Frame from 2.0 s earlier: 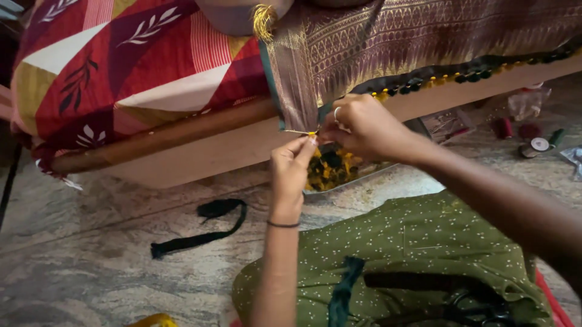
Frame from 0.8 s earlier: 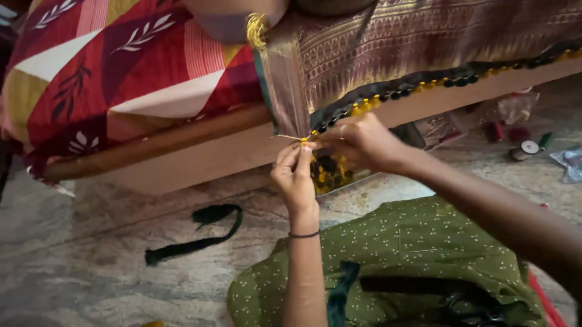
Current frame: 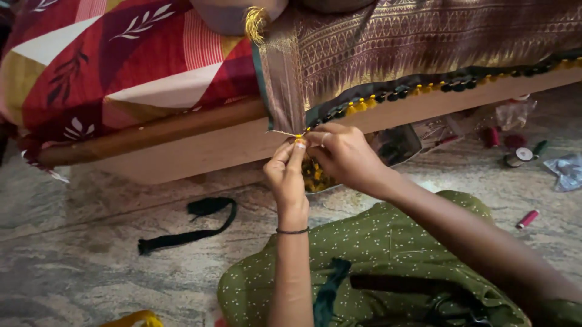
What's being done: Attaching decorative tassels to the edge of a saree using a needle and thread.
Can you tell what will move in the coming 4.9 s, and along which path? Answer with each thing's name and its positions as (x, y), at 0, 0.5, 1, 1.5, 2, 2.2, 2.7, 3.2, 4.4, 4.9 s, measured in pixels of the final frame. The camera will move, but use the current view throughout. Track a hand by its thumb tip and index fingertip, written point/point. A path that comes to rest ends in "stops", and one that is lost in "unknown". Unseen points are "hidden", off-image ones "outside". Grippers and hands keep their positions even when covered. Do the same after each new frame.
left hand: (300, 144)/(305, 140) (300, 144)/(300, 141) (296, 143)/(295, 139) (296, 143)/(298, 140) (291, 142)/(291, 139) (291, 147)/(290, 142) (297, 141)/(294, 140) (299, 140)/(302, 143) (304, 140)/(305, 143) (315, 147)/(312, 135)
right hand: (312, 146)/(306, 136) (326, 132)/(307, 132) (296, 135)/(287, 131) (321, 143)/(310, 135) (282, 136)/(278, 127) (310, 148)/(299, 138) (316, 146)/(302, 136) (321, 148)/(315, 140) (309, 133)/(306, 135) (312, 127)/(310, 128)

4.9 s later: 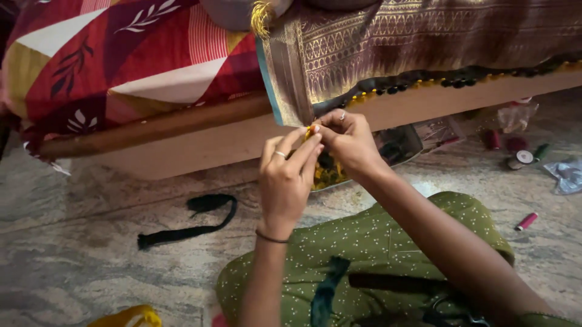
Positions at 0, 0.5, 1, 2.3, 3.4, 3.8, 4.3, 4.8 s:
yellow thread tassel: (309, 133) (313, 132) (315, 130) (310, 136) (308, 135) (320, 133) (323, 146) (359, 119)
left hand: (319, 148)/(316, 135) (303, 133)/(303, 127) (314, 134)/(310, 131) (301, 127)/(301, 130) (298, 130)/(296, 128) (307, 124)/(304, 124) (305, 120)/(322, 138) (245, 130)/(260, 147)
right hand: (315, 127)/(314, 128) (328, 126)/(326, 127) (322, 129)/(323, 125) (318, 143)/(319, 142) (319, 126)/(317, 126) (333, 123)/(335, 121) (334, 117)/(334, 117) (383, 90)/(389, 92)

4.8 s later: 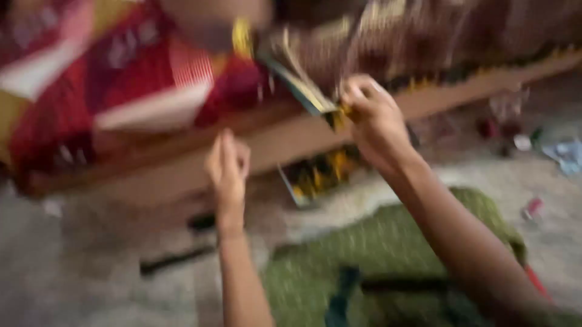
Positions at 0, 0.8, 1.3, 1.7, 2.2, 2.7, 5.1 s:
yellow thread tassel: (341, 116) (300, 124) (297, 130) (296, 134) (303, 132) (309, 129) (309, 129)
left hand: (226, 137)/(243, 154) (280, 117)/(286, 118) (291, 116)/(302, 121) (286, 113)/(302, 124) (296, 142)/(294, 135) (289, 137)/(298, 139) (304, 139)/(302, 137)
right hand: (362, 85)/(368, 86) (308, 129)/(307, 130) (310, 154)/(310, 153) (342, 196)/(340, 195) (303, 128)/(298, 130) (295, 146)/(293, 147) (545, 270)/(524, 273)

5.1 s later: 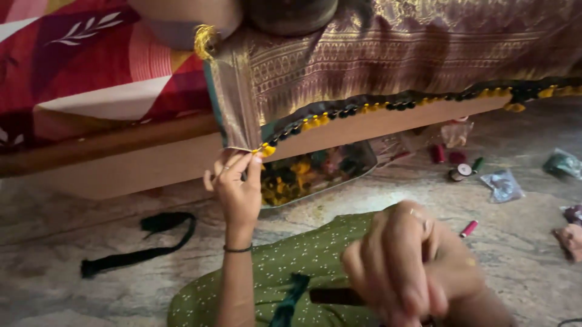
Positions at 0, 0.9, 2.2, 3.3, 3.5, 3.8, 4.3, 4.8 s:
yellow thread tassel: (257, 154) (253, 149) hidden (247, 156) (246, 153) (251, 154) (250, 156) (256, 154)
left hand: (259, 158)/(258, 155) (252, 152)/(254, 151) (250, 160)/(247, 154) (249, 161)/(247, 155) (247, 160)/(247, 157) (253, 161)/(259, 159) (250, 161)/(247, 156) (258, 161)/(265, 158)
right hand: (434, 296)/(419, 298) (361, 246)/(357, 245) (231, 149)/(223, 142) (234, 153)/(236, 145) (249, 153)/(241, 146) (264, 160)/(261, 154) (230, 139)/(229, 139) (268, 158)/(266, 152)

